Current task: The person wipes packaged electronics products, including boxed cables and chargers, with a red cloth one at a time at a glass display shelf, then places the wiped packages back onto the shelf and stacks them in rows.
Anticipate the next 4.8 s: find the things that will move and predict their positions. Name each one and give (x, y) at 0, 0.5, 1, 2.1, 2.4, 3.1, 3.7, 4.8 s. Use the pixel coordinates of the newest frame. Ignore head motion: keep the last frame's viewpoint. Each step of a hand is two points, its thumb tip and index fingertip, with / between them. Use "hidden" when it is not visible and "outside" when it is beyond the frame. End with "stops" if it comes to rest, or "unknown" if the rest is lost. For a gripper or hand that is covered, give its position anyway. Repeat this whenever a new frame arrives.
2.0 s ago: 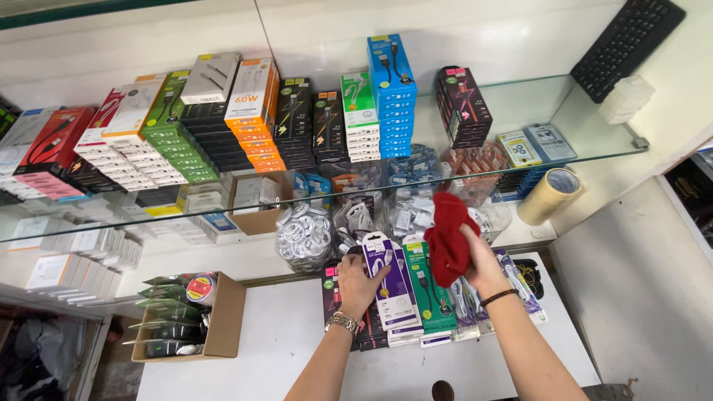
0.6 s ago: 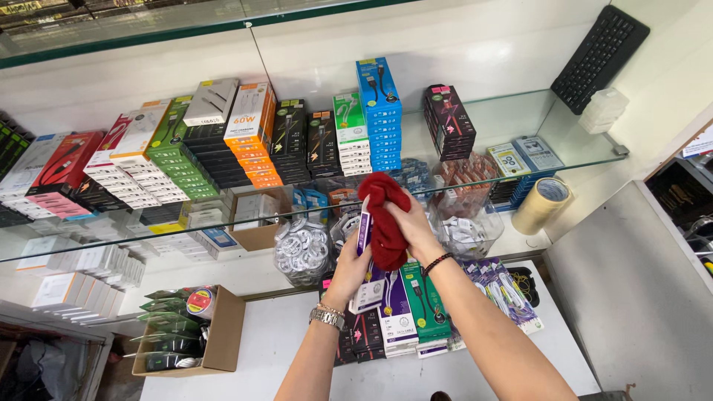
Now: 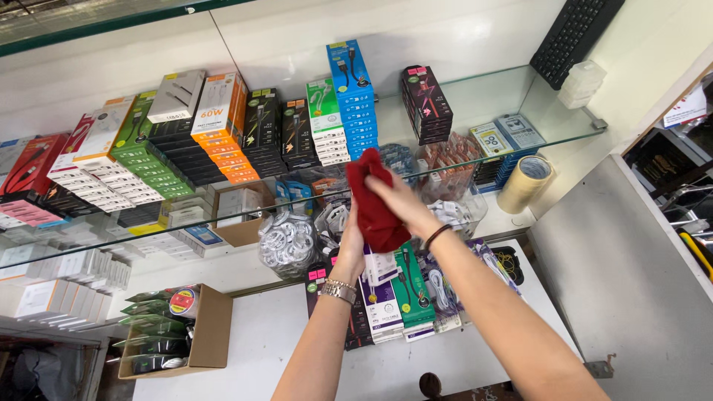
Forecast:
red cloth: (375, 203) (396, 197) (366, 200) (387, 289) (387, 289) (387, 289) (387, 289) (387, 275)
purple and white cable box: (379, 258) (362, 227) (352, 249) (400, 142) (386, 123) stops
stack of black and pink cable boxes: (426, 104) (426, 104) (426, 104) (426, 104) (426, 104) (426, 104) (430, 110) (444, 100)
left hand: (350, 201)/(370, 197) (338, 198)/(368, 200) (367, 229)/(363, 216) (384, 171)/(369, 159) (391, 173)/(385, 155) (396, 173)/(385, 152) (432, 125)/(412, 126) (305, 238)/(302, 240)
right hand: (375, 176)/(373, 166) (390, 183)/(394, 171) (360, 192)/(359, 180) (406, 159)/(416, 130) (392, 146)/(394, 123) (391, 146)/(388, 128) (447, 124)/(444, 127) (386, 269)/(371, 249)

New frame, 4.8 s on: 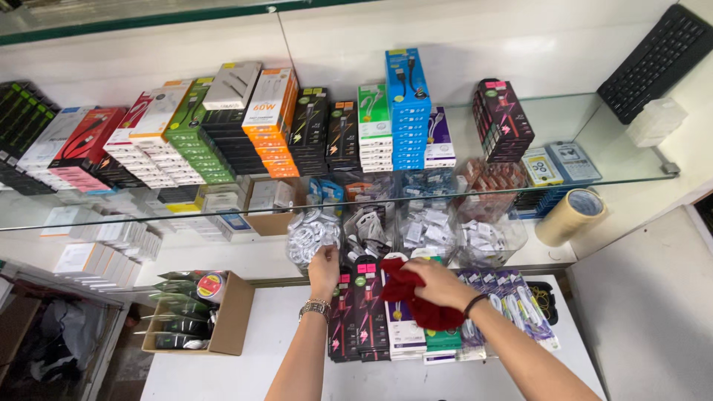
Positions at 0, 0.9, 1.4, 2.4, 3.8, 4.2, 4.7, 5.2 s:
red cloth: (414, 294) (421, 273) (409, 272) (402, 235) (407, 287) (434, 295) stops
purple and white cable box: (439, 136) (439, 136) (439, 136) (439, 136) (439, 136) (439, 136) (439, 136) (466, 107)
black and pink cable box: (343, 315) (343, 313) (323, 289) (368, 250) (365, 226) (462, 189) (506, 115) (521, 108)
left hand: (337, 245)/(333, 246) (352, 276)/(322, 275) (335, 278)/(321, 278) (364, 260)/(361, 246) (338, 193)/(340, 190) (419, 172)/(422, 169) (461, 175)/(442, 149) (486, 161)/(463, 131)
right hand: (416, 290)/(403, 267) (422, 264)/(427, 243) (409, 263)/(409, 241) (394, 231)/(393, 219) (408, 294)/(423, 257) (475, 209)/(474, 184) (510, 123)/(530, 104) (465, 143)/(462, 143)

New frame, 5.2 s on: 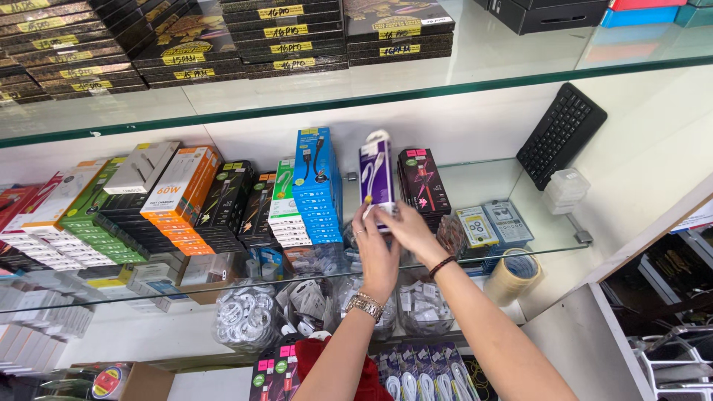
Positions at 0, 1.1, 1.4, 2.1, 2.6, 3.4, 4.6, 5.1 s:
red cloth: (362, 376) (362, 376) (362, 376) (362, 376) (362, 376) (362, 376) (340, 353) (322, 330)
purple and white cable box: (377, 178) (384, 190) (387, 178) (396, 184) (390, 199) (380, 205) (388, 207) (388, 207)
stack of black and pink cable boxes: (424, 192) (359, 202) (358, 190) (357, 198) (357, 197) (356, 197) (350, 207) (350, 207)
black and pink cable box: (423, 180) (357, 190) (357, 179) (356, 187) (355, 186) (354, 184) (347, 192) (347, 192)
black and pink cable box: (264, 379) (264, 379) (264, 379) (264, 379) (264, 379) (264, 379) (276, 386) (299, 376)
left hand: (396, 232)/(372, 202) (354, 218)/(351, 216) (355, 210)/(351, 209) (351, 213)/(364, 208) (348, 211)/(363, 206) (352, 210)/(369, 209) (295, 363)/(279, 364) (293, 328)/(317, 334)
right hand: (379, 212)/(381, 209) (394, 200)/(382, 201) (394, 189)/(380, 192) (404, 191)/(392, 195) (392, 217)/(405, 202) (390, 178)/(386, 174) (342, 338)/(349, 311) (330, 314)/(343, 292)

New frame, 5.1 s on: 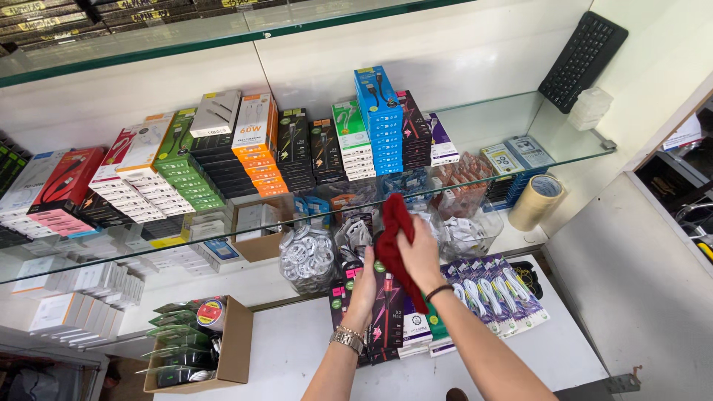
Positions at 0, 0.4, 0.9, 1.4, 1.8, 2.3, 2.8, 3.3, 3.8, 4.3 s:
red cloth: (396, 245) (412, 235) (415, 222) (371, 227) (404, 293) (415, 291) (415, 291) (417, 294) (412, 273) (373, 255)
black and pink cable box: (382, 284) (390, 249) (391, 241) (365, 252) (347, 237) (441, 141) (405, 115) (408, 109) stops
black and pink cable box: hidden hidden hidden hidden (349, 326) (349, 326) (349, 326) (349, 326) (354, 309) (367, 273)
left hand: (368, 248)/(382, 257) (391, 246)/(380, 239) (378, 207)/(380, 203) (344, 220)/(358, 211) (323, 212)/(323, 214) (398, 163)/(380, 141) (389, 157)/(391, 114) (350, 209)/(346, 207) (363, 293)/(340, 290) (353, 247)/(368, 243)
right hand: (402, 230)/(410, 211) (410, 217)/(410, 201) (409, 204)/(400, 200) (369, 242)/(378, 215) (398, 305)/(405, 273) (445, 165)/(455, 143) (402, 146)/(408, 121) (395, 268)/(390, 233) (409, 269)/(411, 246) (367, 244)/(379, 216)

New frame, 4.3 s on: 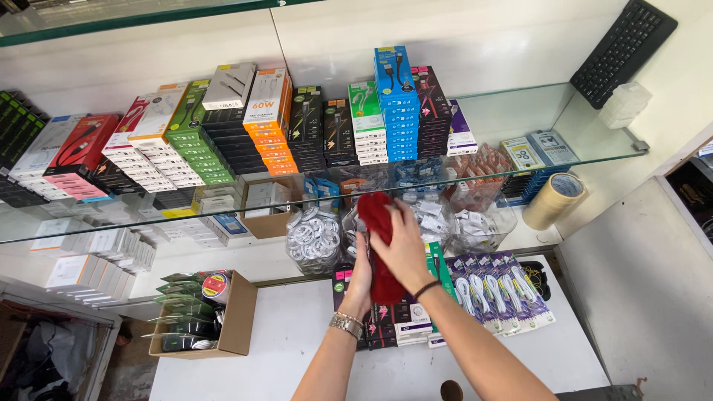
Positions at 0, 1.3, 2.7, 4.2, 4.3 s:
red cloth: (380, 245) (422, 283) (440, 269) (406, 213) (393, 208)
black and pink cable box: (373, 262) (368, 214) (431, 85) stops
black and pink cable box: (380, 320) (380, 320) hidden (385, 235) (387, 249)
left hand: (360, 235)/(377, 231) (344, 186)/(345, 184) (412, 117)/(361, 95) (381, 222)/(384, 222) (391, 231)/(380, 213)
right hand: (374, 233)/(389, 205) (411, 278)/(427, 247) (448, 127)/(455, 114) (406, 190)/(412, 177) (395, 193)/(399, 180)

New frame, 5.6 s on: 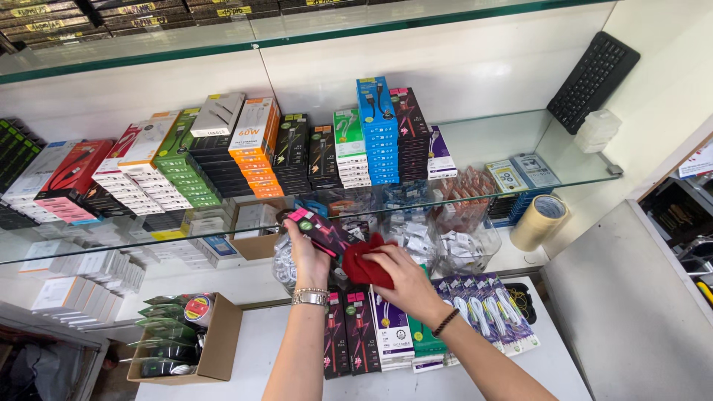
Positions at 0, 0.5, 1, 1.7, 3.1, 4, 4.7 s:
red cloth: (367, 264) (399, 276) (408, 301) (408, 301) (362, 266) (386, 213) (403, 307)
black and pink cable box: (322, 236) (334, 252) (433, 169) (405, 115) (411, 107) stops
black and pink cable box: (336, 334) (336, 334) (336, 334) (336, 334) (355, 279) (370, 256) (359, 225)
left hand: (286, 221)/(309, 211) (301, 225)/(317, 222) (398, 162)/(382, 141) (395, 134)/(392, 111) (336, 251)/(362, 245) (360, 239)/(354, 228) (346, 210)/(335, 203)
right hand: (371, 281)/(368, 249) (389, 288)/(397, 263) (445, 202)/(453, 167) (400, 136)/(411, 109) (355, 258)/(369, 229) (394, 214)/(383, 213) (401, 270)/(402, 249)

